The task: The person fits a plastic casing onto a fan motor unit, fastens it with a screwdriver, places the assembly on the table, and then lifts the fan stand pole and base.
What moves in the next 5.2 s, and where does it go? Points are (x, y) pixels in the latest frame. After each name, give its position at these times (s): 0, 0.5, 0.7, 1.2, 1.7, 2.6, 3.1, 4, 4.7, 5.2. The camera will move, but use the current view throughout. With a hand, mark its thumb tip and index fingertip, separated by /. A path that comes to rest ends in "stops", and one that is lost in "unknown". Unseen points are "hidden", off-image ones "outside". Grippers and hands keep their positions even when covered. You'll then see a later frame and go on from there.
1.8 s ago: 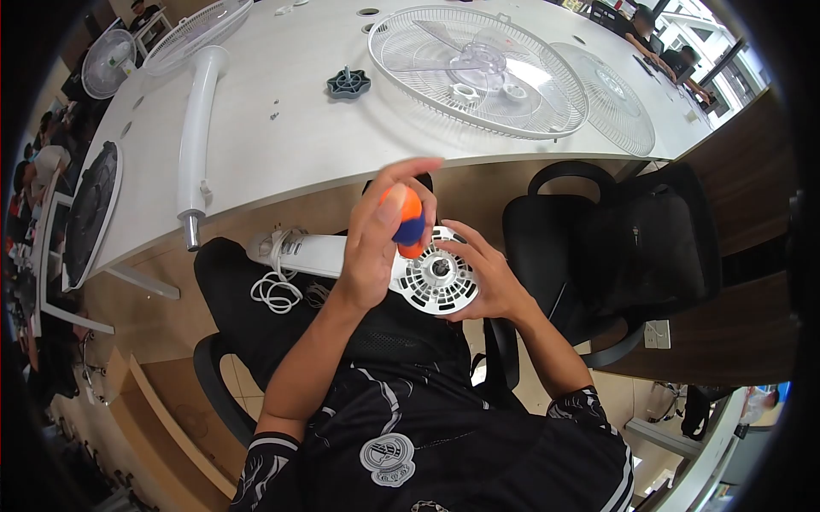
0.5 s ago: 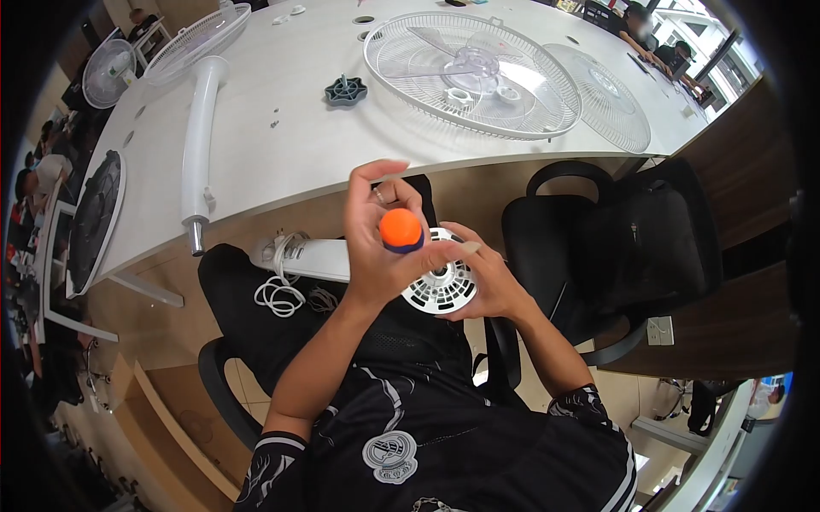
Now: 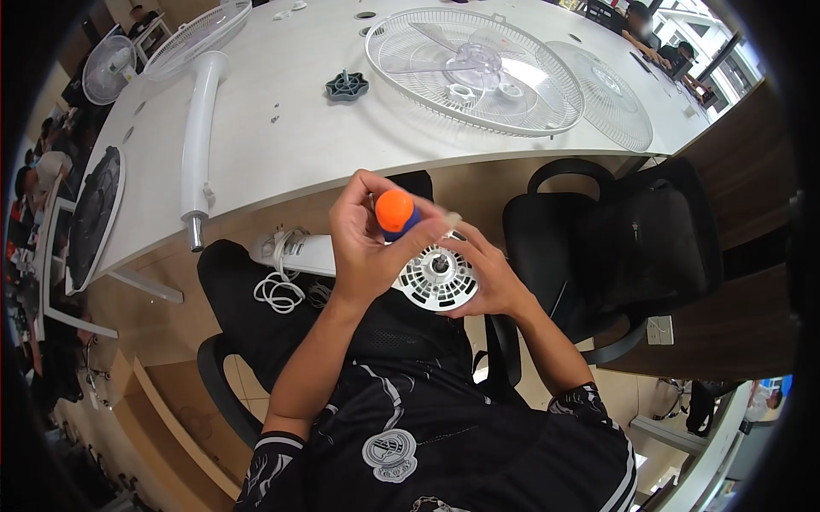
orange and blue screwdriver: (398, 219) (395, 214) (355, 217) (261, 288) (250, 313) (188, 316) (218, 305) (213, 322) (250, 287) (267, 276)
white fan motor unit with casing: (428, 273) (423, 274) (424, 274) (409, 284) (412, 300) (412, 300) (412, 300) (412, 300) (414, 294) (417, 268)
small metal screw: (277, 118) (277, 118) (277, 118) (277, 118) (277, 118) (280, 132) (370, 286) (347, 298) (363, 285) (373, 276)
left hand: (443, 222)/(417, 194) (423, 197)/(430, 176) (383, 195)/(390, 165) (256, 253)/(250, 266) (222, 277)/(232, 291) (135, 293)/(155, 308) (118, 281)/(147, 305) (114, 301)/(147, 323) (154, 259)/(179, 281) unknown
right hand: (449, 309)/(441, 243) (443, 313)/(433, 245) (442, 312)/(432, 244) (444, 334)/(423, 251) (342, 161)/(336, 137) (284, 128)/(285, 125) (380, 294)/(384, 288) (360, 309)/(356, 301) (448, 340)/(439, 275) (441, 308)/(454, 242)

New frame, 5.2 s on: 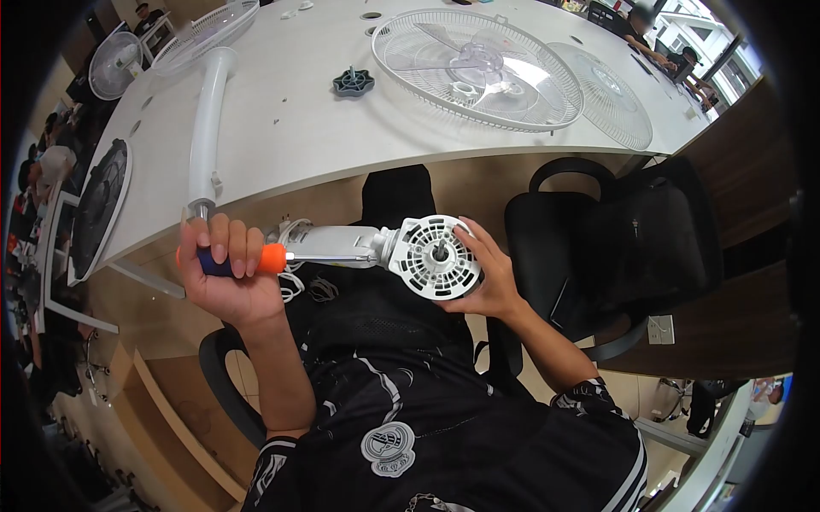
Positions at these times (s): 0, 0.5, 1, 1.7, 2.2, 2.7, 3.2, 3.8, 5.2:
orange and blue screwdriver: (274, 253) (290, 244) (319, 245) (352, 255) (367, 258) (368, 259) (371, 259) (386, 261) (439, 249)
white fan motor unit with casing: (420, 256) (423, 257) (425, 258) (425, 258) (426, 260) (426, 259) (426, 258) (434, 259) (457, 265)
small metal screw: (377, 256) (385, 251) (405, 259) (427, 267) (439, 267) (437, 264) (436, 264) hidden hidden

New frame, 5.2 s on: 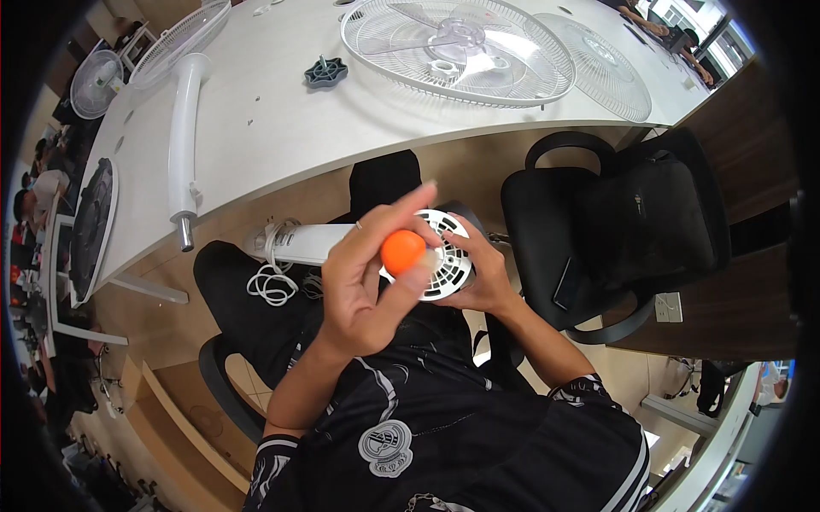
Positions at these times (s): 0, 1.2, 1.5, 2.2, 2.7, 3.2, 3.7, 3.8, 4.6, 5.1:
orange and blue screwdriver: (406, 255) (397, 285) (411, 261) (399, 291) (390, 284) (272, 300) (221, 319) (215, 325) (176, 313) (178, 298)
white fan motor unit with casing: (442, 260) (430, 255) (445, 266) (428, 256) (424, 254) (402, 260) (377, 292) stops
small metal screw: (250, 123) (250, 123) (250, 123) (250, 123) (250, 123) (250, 123) (250, 123) (250, 123) (232, 158) (285, 257)
left hand: (441, 280)/(422, 193) (453, 312)/(397, 184) (451, 295)/(396, 182) (458, 320)/(416, 263) (432, 284)/(403, 215) (218, 328)/(220, 295) (195, 288)/(205, 301) (190, 290)/(199, 309) (125, 297)/(140, 309) (109, 296)/(123, 305)
right hand: (433, 293)/(446, 232) (431, 290)/(446, 233) (432, 293)/(446, 232) (432, 292)/(446, 234) (433, 291)/(446, 234) (431, 299)/(444, 234) (368, 152)/(373, 119) (300, 141)/(299, 125) (224, 155)/(232, 156) (286, 264)/(283, 256)

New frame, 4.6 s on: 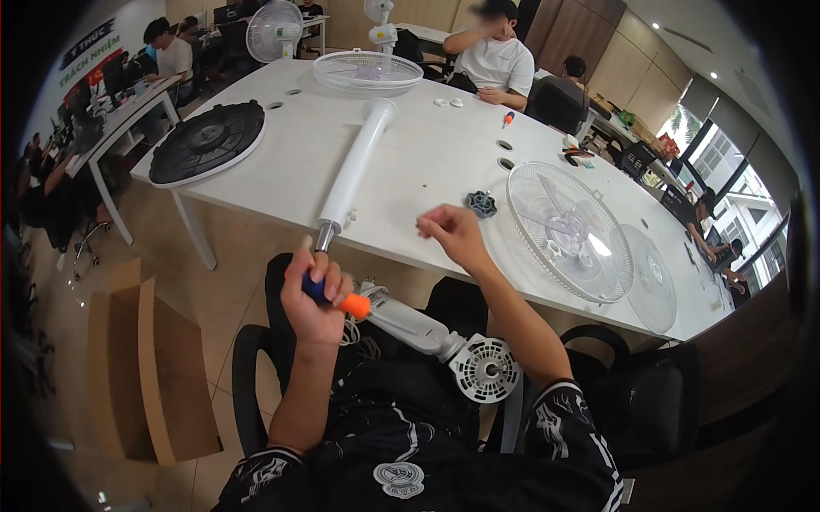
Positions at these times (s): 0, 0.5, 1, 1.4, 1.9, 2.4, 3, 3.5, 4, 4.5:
orange and blue screwdriver: (343, 301) (357, 293) (355, 293) (353, 294) (360, 295) (372, 306) (505, 347) (508, 351) (515, 353) (541, 373)
white fan motor unit with casing: (470, 361) (470, 361) (470, 361) (470, 361) (470, 361) (470, 361) (492, 380) (489, 378) (494, 381) (501, 400)
small metal screw: (419, 227) (450, 322) (439, 314) (439, 321) (440, 326) (449, 339) (530, 370) hidden hidden hidden
left hand: (300, 251)/(305, 271) (289, 237)/(302, 256) unknown
right hand: (420, 222)/(420, 225) (455, 327)/(454, 321) (442, 320)/(444, 314) (443, 326)/(446, 320) (445, 332)/(450, 328) (552, 338)/(554, 329) (470, 418)/(525, 361) (471, 410)/(519, 365) stops

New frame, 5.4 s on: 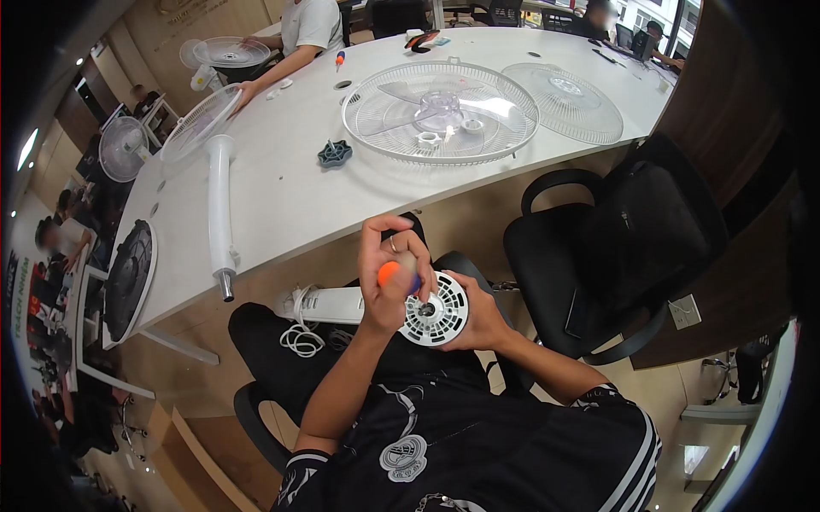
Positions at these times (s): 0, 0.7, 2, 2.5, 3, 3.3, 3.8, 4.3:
orange and blue screwdriver: (401, 278) (400, 268) (404, 261) (283, 290) (223, 321) (214, 326) (216, 323) (235, 310)
white fan motor unit with casing: hidden (422, 311) (422, 309) (413, 311) (404, 310) stops
small metal screw: (281, 178) (281, 178) (281, 178) (281, 178) (281, 178) (284, 172) (281, 269) (283, 273)
left hand: (409, 263)/(413, 217) (429, 275)/(411, 238) (406, 240)/(386, 203) (212, 272)/(228, 287) (174, 322)/(187, 330) (169, 326)/(181, 334) (172, 326)/(184, 336) (186, 311)/(199, 320)

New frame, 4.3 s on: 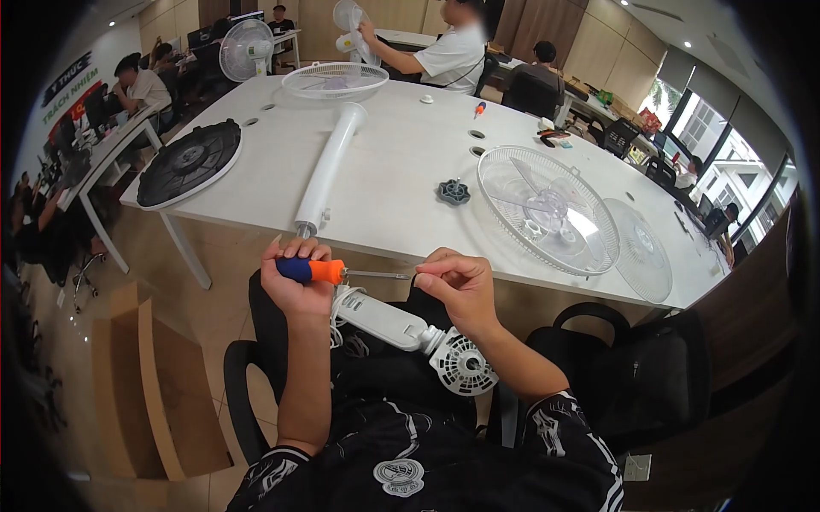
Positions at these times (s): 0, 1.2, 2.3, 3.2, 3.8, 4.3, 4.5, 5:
orange and blue screwdriver: (325, 271) (332, 277) (493, 341) (499, 350) (510, 361) (516, 355) (523, 364) (524, 356)
white fan motor unit with casing: (450, 356) (450, 356) (471, 365) (483, 371) stops
small metal screw: (413, 274) (423, 291) (526, 361) hidden hidden hidden hidden hidden
left hand: (273, 239)/(282, 257) (279, 242)/(286, 258) (487, 317)/(483, 327) (519, 345)/(504, 351) (529, 356)/(515, 355) (531, 362)/(536, 321) (540, 385)/(535, 357) (535, 382)/(548, 340)
right hand: (416, 282)/(414, 275) (517, 289)/(510, 273) (470, 393)/(497, 343) stops

